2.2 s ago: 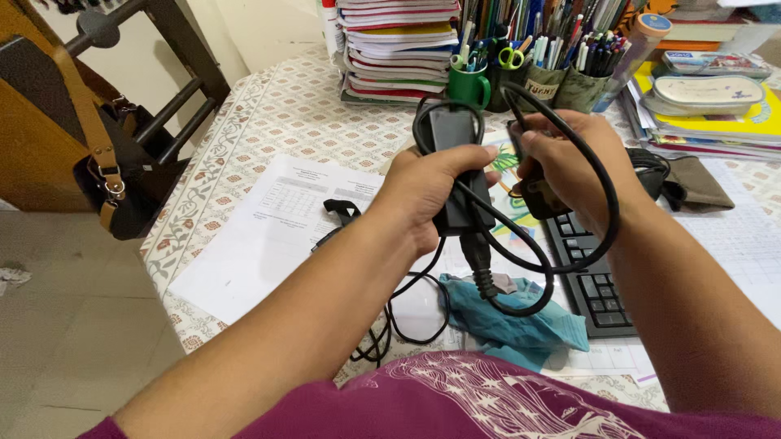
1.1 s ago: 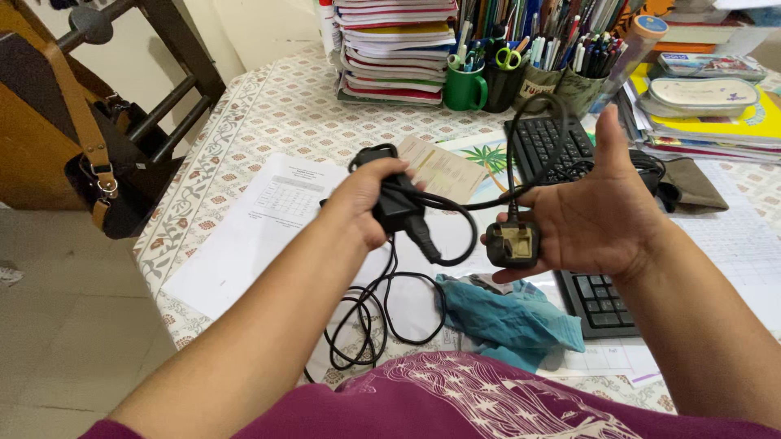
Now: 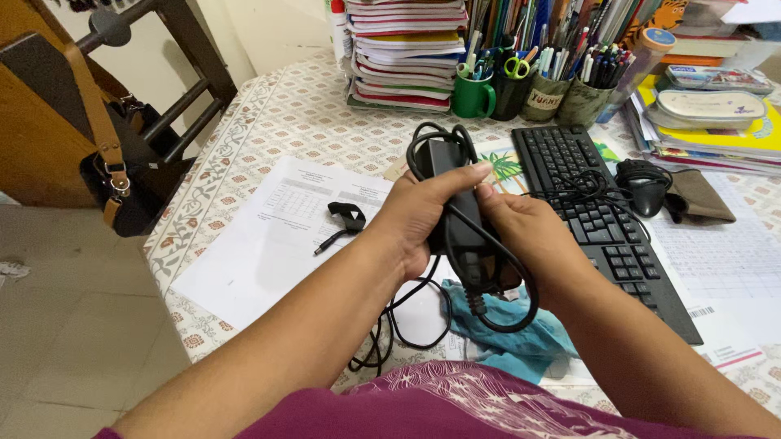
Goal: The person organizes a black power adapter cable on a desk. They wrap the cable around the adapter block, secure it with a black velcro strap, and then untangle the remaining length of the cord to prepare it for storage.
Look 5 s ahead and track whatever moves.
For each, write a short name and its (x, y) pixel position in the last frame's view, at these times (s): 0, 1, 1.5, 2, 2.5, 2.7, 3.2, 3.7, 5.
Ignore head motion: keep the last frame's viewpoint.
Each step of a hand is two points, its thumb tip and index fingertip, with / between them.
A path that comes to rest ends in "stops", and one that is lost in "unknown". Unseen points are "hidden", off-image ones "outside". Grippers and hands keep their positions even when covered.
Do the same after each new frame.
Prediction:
black power adapter with cable: (454, 205) (497, 189) (597, 145) (580, 167) (477, 250) (459, 266) (498, 183) (573, 127) (568, 120)
left hand: (482, 167)/(476, 177) (425, 123)/(503, 159) (480, 241)/(493, 261) (427, 210)/(426, 219) (469, 240)/(462, 216) (466, 235)/(453, 214) (465, 185)/(466, 201) (497, 254)/(510, 222) (476, 255)/(453, 208)
right hand: (484, 187)/(466, 219) (481, 208)/(471, 194) (579, 138)/(563, 149) (555, 204)/(567, 191) (505, 288)/(497, 242) (493, 297)/(469, 240) (501, 254)/(511, 181) (542, 190)/(534, 140) (533, 165)/(544, 144)

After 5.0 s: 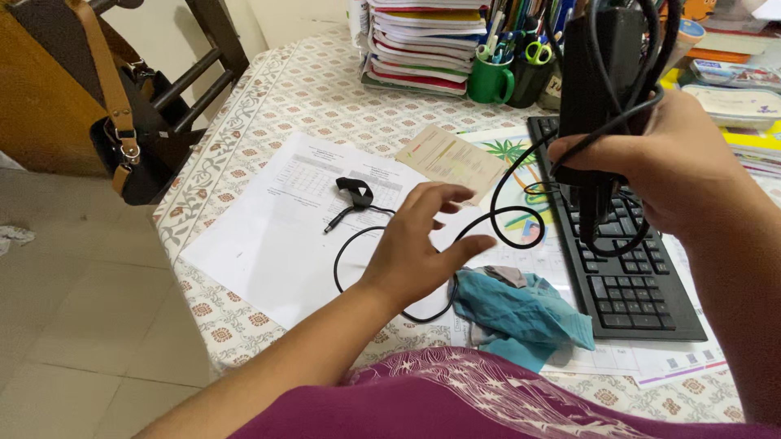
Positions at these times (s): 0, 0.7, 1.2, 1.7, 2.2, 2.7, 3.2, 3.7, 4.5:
black power adapter with cable: (598, 110) (568, 137) (590, 150) (575, 152) (572, 149) (547, 141) (537, 187) (504, 211) (452, 255)
left hand: (493, 245)/(470, 196) (478, 187)/(471, 181) (388, 239)/(379, 232) (346, 306)/(333, 280) (345, 295)/(331, 262) (487, 231)/(483, 239) (463, 317)/(471, 306) (461, 281)/(454, 276) (473, 226)/(481, 214)
right hand: (558, 155)/(570, 134) (534, 180)/(537, 163) (556, 188)/(561, 174) (543, 192)/(550, 181) (539, 193)/(551, 178) (519, 198)/(539, 184) (530, 232)/(553, 215) (508, 262)/(528, 231) (486, 297)/(450, 239)

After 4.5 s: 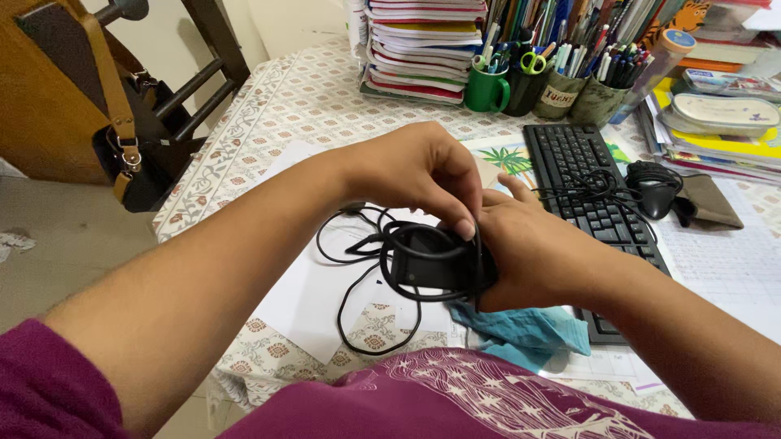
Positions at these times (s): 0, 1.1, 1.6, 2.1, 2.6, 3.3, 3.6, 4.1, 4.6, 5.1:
black power adapter with cable: (444, 260) (470, 209) (509, 160) (552, 125) (574, 137) (540, 178) (516, 189) (493, 227) (460, 244) (449, 257)
left hand: (463, 231)/(471, 219) (439, 209)/(443, 219) (447, 212)/(466, 223) (469, 249)/(469, 221) (464, 253)/(461, 235) (474, 244)/(467, 236) (466, 224)/(464, 227) (469, 231)/(459, 222) (461, 237)/(464, 219) (466, 238)/(467, 212)
right hand: (478, 301)/(443, 243) (476, 275)/(473, 152) (492, 233)/(503, 161) (521, 199)/(541, 149) (543, 199)/(552, 172) (525, 229)/(541, 214) (508, 243)/(520, 221) (493, 273)/(506, 240) (496, 291)/(495, 254) (485, 297)/(461, 255)

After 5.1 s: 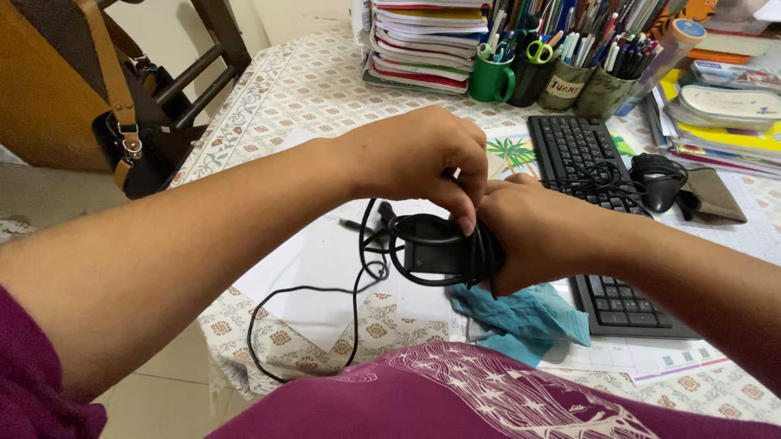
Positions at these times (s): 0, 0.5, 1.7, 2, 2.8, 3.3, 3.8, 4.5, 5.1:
black power adapter with cable: (451, 249) (448, 250) (499, 163) (535, 128) (557, 127) (539, 154) (526, 197) (482, 250) (470, 251)
left hand: (469, 230)/(471, 203) (463, 199)/(457, 192) (463, 203)/(472, 214) (466, 228)/(479, 219) (471, 269)/(488, 245) (478, 244)/(463, 228) (495, 238)/(480, 228) (488, 231)/(477, 195) (472, 176)/(468, 175)
right hand: (487, 289)/(464, 247) (481, 298)/(453, 235) (498, 237)/(498, 175) (516, 199)/(522, 159) (538, 181)/(550, 167) (535, 204)/(544, 191) (520, 241)/(539, 215) (532, 296)/(508, 251) (509, 305)/(464, 231)

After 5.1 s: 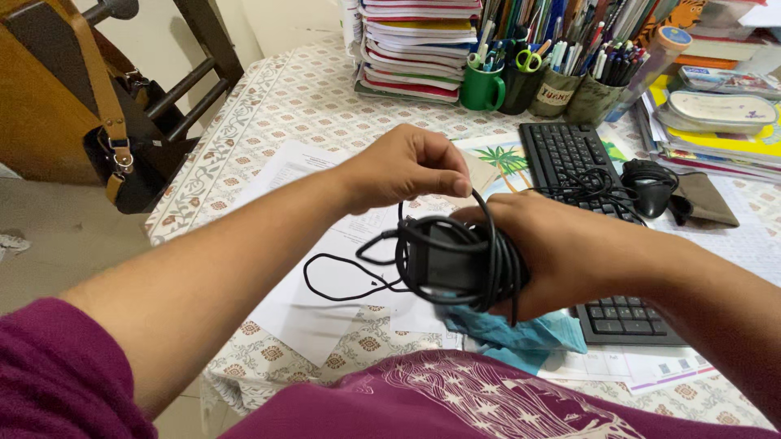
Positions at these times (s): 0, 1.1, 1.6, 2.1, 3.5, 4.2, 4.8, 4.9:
black power adapter with cable: (464, 261) (542, 129) (544, 156) (527, 187) (472, 240) (490, 182) (526, 128) (529, 127)
left hand: (464, 187)/(461, 186) (470, 276)/(481, 279) (495, 293)/(483, 278) (495, 241)/(485, 247) (481, 190)/(475, 184) (458, 166)/(454, 194) (464, 219)/(479, 229) (438, 197)/(477, 228)
right hand: (503, 315)/(457, 241) (525, 203)/(545, 152) (542, 208)/(560, 186) (532, 240)/(561, 209) (508, 305)/(481, 240) (504, 265)/(479, 177) (508, 207)/(511, 144) (516, 204)/(518, 140)

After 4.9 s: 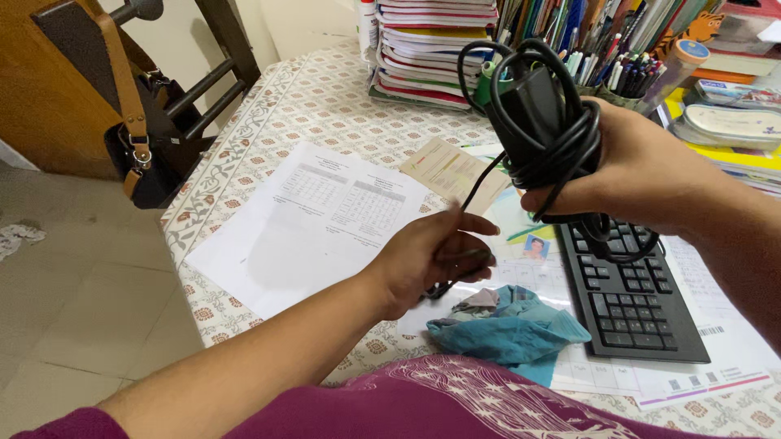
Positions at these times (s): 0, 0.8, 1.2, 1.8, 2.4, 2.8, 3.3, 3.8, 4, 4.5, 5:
black power adapter with cable: (547, 134) (558, 147) (560, 162) (546, 245) (465, 274) (460, 275) (464, 253) (494, 200) (527, 179) (560, 164) (548, 185)
left hand: (453, 201)/(490, 233) (478, 297)/(473, 251) (487, 287)/(479, 259) (504, 238)/(486, 240) (482, 234)/(476, 216) (471, 207)/(465, 204) (443, 183)/(446, 190) (458, 223)/(471, 239) (468, 248)/(482, 245) (465, 299)/(475, 282) (478, 303)/(472, 288)
right hand: (532, 210)/(536, 147) (541, 202)/(551, 179) (549, 204)/(564, 198) (507, 259)/(519, 235) (506, 328)/(481, 268) (506, 325)/(453, 235) (501, 314)/(458, 170) (503, 273)/(490, 170) (521, 246)/(518, 171) (543, 217)/(551, 181) (544, 232)/(562, 224)

